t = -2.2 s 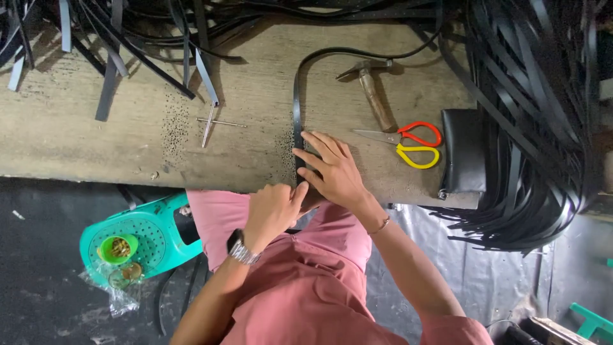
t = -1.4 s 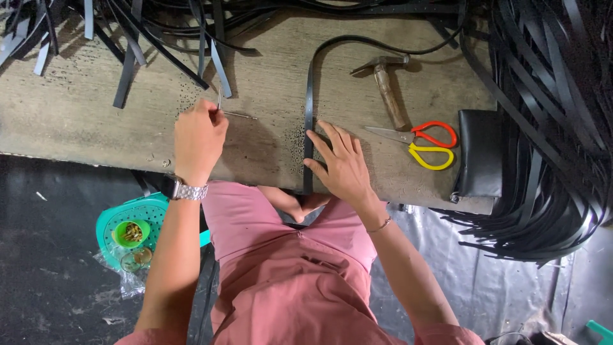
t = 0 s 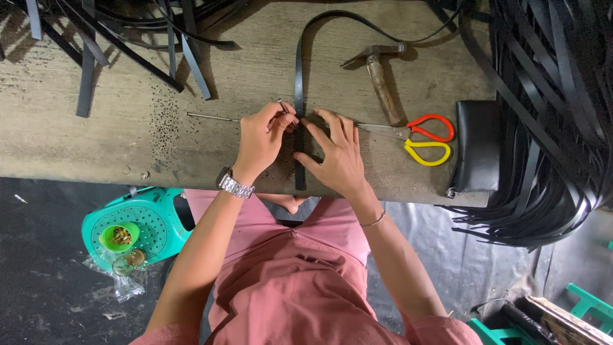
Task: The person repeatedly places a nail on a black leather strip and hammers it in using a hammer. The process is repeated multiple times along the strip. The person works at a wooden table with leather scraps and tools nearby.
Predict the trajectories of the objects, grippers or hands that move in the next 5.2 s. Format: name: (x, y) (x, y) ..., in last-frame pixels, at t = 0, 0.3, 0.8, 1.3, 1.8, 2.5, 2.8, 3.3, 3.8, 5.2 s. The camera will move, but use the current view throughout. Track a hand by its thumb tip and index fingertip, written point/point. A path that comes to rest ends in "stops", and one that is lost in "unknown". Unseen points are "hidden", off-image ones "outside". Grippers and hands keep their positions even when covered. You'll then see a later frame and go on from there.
claw hammer with wooden handle: (379, 79) (379, 79) (384, 75) (379, 105) (349, 133) (398, 133) (355, 128) (494, 164) (416, 88) (401, 89)
nail-like metal punch: (287, 111) (291, 113) (305, 122) (308, 116) (312, 122) (310, 125) (313, 128) (314, 126) (314, 124) (291, 102)
left hand: (289, 111)/(292, 114) (294, 114)/(295, 118) (298, 123)/(306, 125) (298, 122)/(302, 132) (305, 123)/(303, 134) (312, 130)/(311, 137) (313, 133)/(313, 143) (318, 130)/(311, 139) (319, 128)/(312, 136) (297, 99)/(301, 101)
right hand: (296, 154)/(303, 123) (297, 154)/(303, 122) (379, 92)/(392, 78) (375, 119)/(384, 119) (346, 154)/(363, 145) (377, 164)/(395, 143) (348, 150)/(373, 140) (442, 179)/(432, 157) (409, 105)/(427, 92) (293, 150)/(305, 116)

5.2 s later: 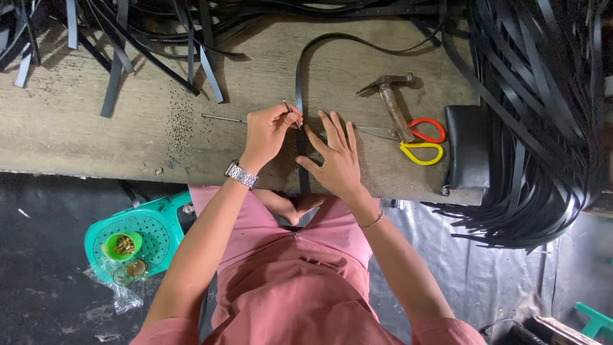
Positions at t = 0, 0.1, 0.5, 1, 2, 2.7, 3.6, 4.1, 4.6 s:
claw hammer with wooden handle: (392, 103) (392, 103) (392, 103) (393, 94) (344, 127) (426, 132) (396, 97) stops
nail-like metal punch: (292, 114) (293, 115) (295, 115) (303, 117) (311, 125) (314, 123) (306, 118) (284, 107) (289, 108)
left hand: (298, 111)/(301, 113) (299, 112)/(302, 115) (303, 113)/(304, 118) (304, 119)/(305, 128) (303, 125)/(305, 137) (303, 125)/(306, 135) (312, 121)/(308, 126) (287, 102)/(290, 106) (293, 105)/(297, 111)
right hand: (294, 159)/(304, 128) (294, 158)/(304, 127) (294, 155)/(306, 128) (385, 106)/(402, 102) (342, 140)/(356, 138) (337, 144)/(353, 149) (300, 137)/(313, 121) (297, 147)/(306, 120) (295, 160)/(303, 130)

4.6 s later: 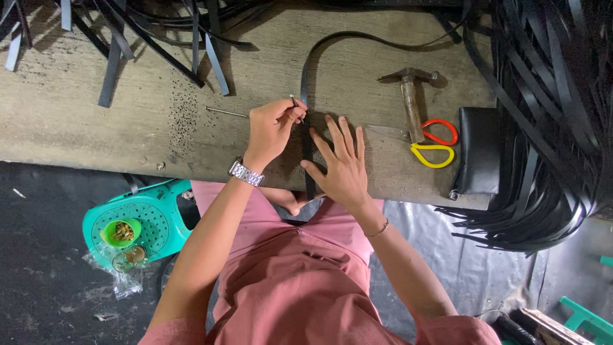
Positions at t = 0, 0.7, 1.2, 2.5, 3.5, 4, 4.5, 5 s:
claw hammer with wooden handle: (410, 99) (410, 99) (416, 88) (361, 118) (402, 76) (404, 89) stops
nail-like metal punch: (297, 107) (302, 108) (311, 107) (318, 114) (314, 107) (301, 104) (287, 94) (300, 103)
left hand: (302, 104)/(305, 110) (308, 109)/(307, 115) (312, 111)/(309, 120) (315, 115)/(313, 121) (319, 114)/(314, 115) (307, 101)/(308, 113) (289, 91)/(294, 95) (302, 100)/(306, 103)
right hand: (301, 161)/(310, 130) (300, 160)/(314, 136) (403, 104)/(418, 99) (364, 136)/(371, 135) (378, 103)/(388, 78) (302, 134)/(309, 103) (299, 144)/(309, 110) (302, 159)/(315, 151)

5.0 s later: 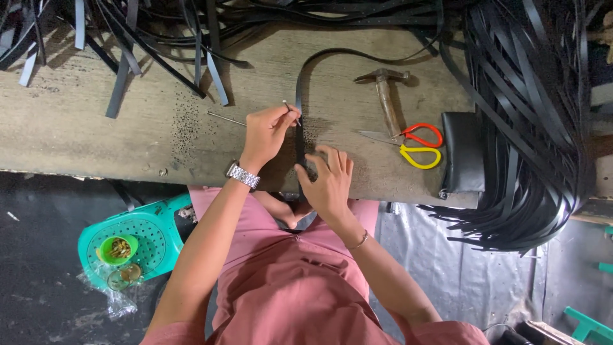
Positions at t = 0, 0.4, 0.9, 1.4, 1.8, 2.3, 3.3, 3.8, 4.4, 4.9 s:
claw hammer with wooden handle: (386, 99) (386, 99) (386, 99) (386, 99) (386, 99) (386, 99) (386, 99) (386, 99) (389, 102) (342, 142)
nail-like metal punch: (292, 113) (295, 113) (304, 116) (291, 118) (288, 122) (292, 124) (295, 122) (302, 125) (309, 126) (314, 132)
long black leather strip: (300, 79) (300, 83) (307, 95) (301, 96) (302, 94) (303, 92) (304, 93) (314, 98) stops
left hand: (294, 110)/(298, 112) (298, 113)/(301, 118) (308, 117)/(301, 130) (296, 116)/(300, 118) (292, 120)/(296, 119) (297, 124)/(300, 125) (300, 124)/(302, 129) (307, 129)/(304, 134) (312, 130)/(307, 137) (314, 135)/(310, 139)
right hand: (296, 166)/(308, 158) (305, 172)/(313, 165) (302, 159)/(313, 142) (297, 159)/(307, 131) (294, 164)/(305, 129) (294, 165)/(305, 130) (295, 163)/(307, 131) (303, 157)/(316, 125) (384, 117)/(399, 114) (337, 160)/(356, 159)

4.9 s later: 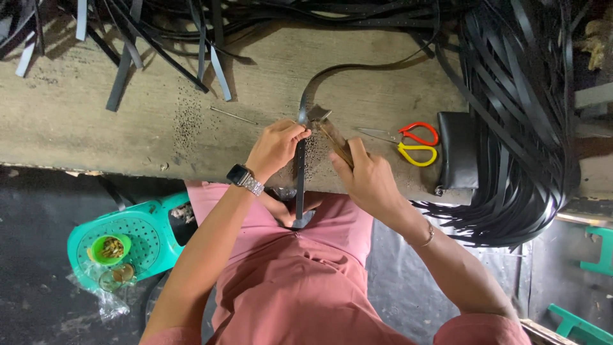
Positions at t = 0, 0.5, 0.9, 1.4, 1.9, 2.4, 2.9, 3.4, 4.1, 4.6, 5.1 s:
claw hammer with wooden handle: (335, 137) (335, 136) (342, 145) (346, 144) (336, 163) (366, 145) (335, 139) (331, 132) (378, 111) stops
nail-like metal punch: (307, 129) (306, 130) (313, 133) (311, 131) (313, 132) (313, 133) (310, 129) (308, 127) (308, 128) (285, 119) (276, 110)
left hand: (307, 132)/(303, 135) (310, 135)/(304, 142) (312, 138)/(307, 143) (307, 135)/(306, 141) (302, 134)/(311, 137) (313, 140)/(310, 139) (309, 135)/(308, 135) (308, 134)/(302, 134) (307, 133)/(308, 132) (285, 116)/(284, 122) (275, 109)/(279, 112)
right hand: (330, 156)/(349, 155) (334, 155)/(349, 157) (337, 162)/(352, 164) (345, 161)/(362, 166) (333, 173)/(350, 182) (363, 166)/(369, 179) (336, 159)/(348, 166) (329, 153)/(345, 155) (370, 128)/(380, 109) (292, 147)/(302, 137) (291, 152)/(301, 130)

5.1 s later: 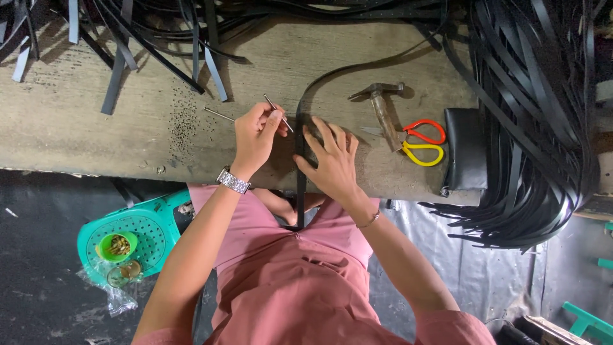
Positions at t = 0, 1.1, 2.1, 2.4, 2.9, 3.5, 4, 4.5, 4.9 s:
claw hammer with wooden handle: (382, 112) (382, 112) (382, 112) (381, 106) (371, 127) (335, 143) (340, 127) (374, 126) (370, 119)
nail-like metal punch: (279, 113) (291, 122) (298, 125) (302, 125) (306, 128) (310, 131) (312, 127) (310, 128) (311, 122)
left hand: (277, 112)/(282, 114) (293, 123)/(295, 124) (301, 128)/(300, 132) (303, 127)/(303, 133) (303, 132)/(308, 131) stops
right hand: (296, 155)/(306, 132) (293, 165)/(306, 137) (297, 160)/(310, 140) (367, 122)/(390, 104) (359, 149)/(369, 146) (331, 155)/(342, 150) (341, 146)/(354, 156) (377, 145)/(383, 149) (376, 143)/(382, 150)

